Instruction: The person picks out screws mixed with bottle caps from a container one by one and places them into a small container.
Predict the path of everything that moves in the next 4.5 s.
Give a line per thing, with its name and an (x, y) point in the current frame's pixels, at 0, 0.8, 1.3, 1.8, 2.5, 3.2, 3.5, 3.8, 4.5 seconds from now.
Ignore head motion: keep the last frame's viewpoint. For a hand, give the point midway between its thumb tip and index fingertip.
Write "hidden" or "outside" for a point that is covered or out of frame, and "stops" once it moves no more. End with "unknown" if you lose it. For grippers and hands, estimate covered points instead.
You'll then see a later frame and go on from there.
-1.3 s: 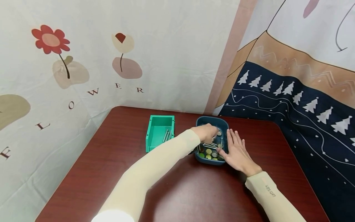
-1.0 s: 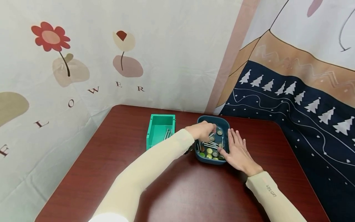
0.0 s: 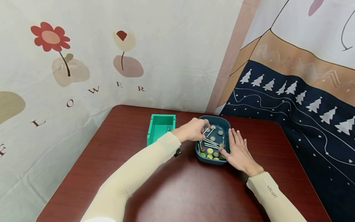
long silver screw: (205, 131) (191, 127) (179, 125) (169, 122) (163, 121) (163, 126) (161, 135) stops
left hand: (204, 132) (188, 129) (177, 126) (166, 122) (161, 122) (160, 126) (160, 129) (160, 128) (166, 121)

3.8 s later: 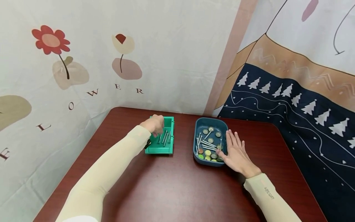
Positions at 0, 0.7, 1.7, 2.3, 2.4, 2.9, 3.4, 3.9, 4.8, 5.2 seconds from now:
left hand: (158, 129) (164, 123) (181, 126) (196, 131) (198, 132) (207, 138) (212, 142) (211, 143) (210, 143) (206, 142)

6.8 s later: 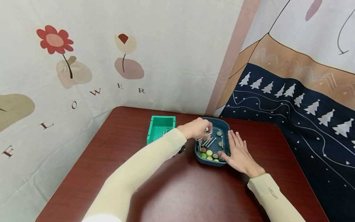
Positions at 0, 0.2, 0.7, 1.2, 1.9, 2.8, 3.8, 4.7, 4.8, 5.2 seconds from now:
long silver screw: (208, 135) (205, 135) (194, 133) (184, 130) (170, 127) (163, 129) hidden hidden hidden hidden
left hand: (206, 137) (204, 136) (195, 133) (185, 130) (170, 126) (163, 128) (158, 132) (167, 123) (168, 123) (178, 123)

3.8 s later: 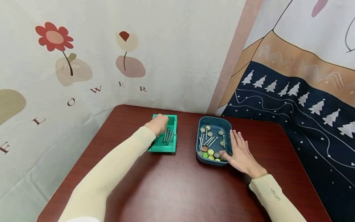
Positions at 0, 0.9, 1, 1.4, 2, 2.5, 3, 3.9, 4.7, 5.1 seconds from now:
left hand: (160, 130) (168, 122) (170, 122) (179, 122) (195, 126) (205, 131) (211, 134) (218, 139) (216, 141) (215, 140)

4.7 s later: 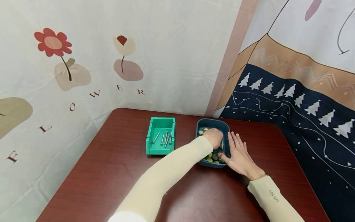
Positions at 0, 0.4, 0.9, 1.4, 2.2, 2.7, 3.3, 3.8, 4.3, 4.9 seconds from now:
long silver screw: hidden hidden hidden hidden hidden (214, 137) (209, 136) (201, 136) (190, 134) (177, 129)
left hand: (215, 143) (214, 141) (212, 143) (210, 142) (213, 140) (211, 139) (207, 138) (199, 138) (188, 135) (174, 131)

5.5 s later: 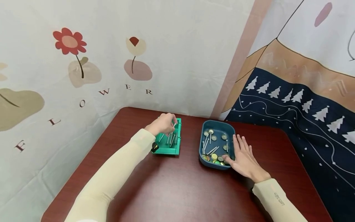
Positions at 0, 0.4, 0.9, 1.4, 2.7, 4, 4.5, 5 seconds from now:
long silver screw: (174, 126) (168, 128) (166, 133) (164, 137) stops
left hand: (171, 127) (166, 127) (162, 132) (169, 124) (208, 137) (213, 144) (212, 149) (213, 143)

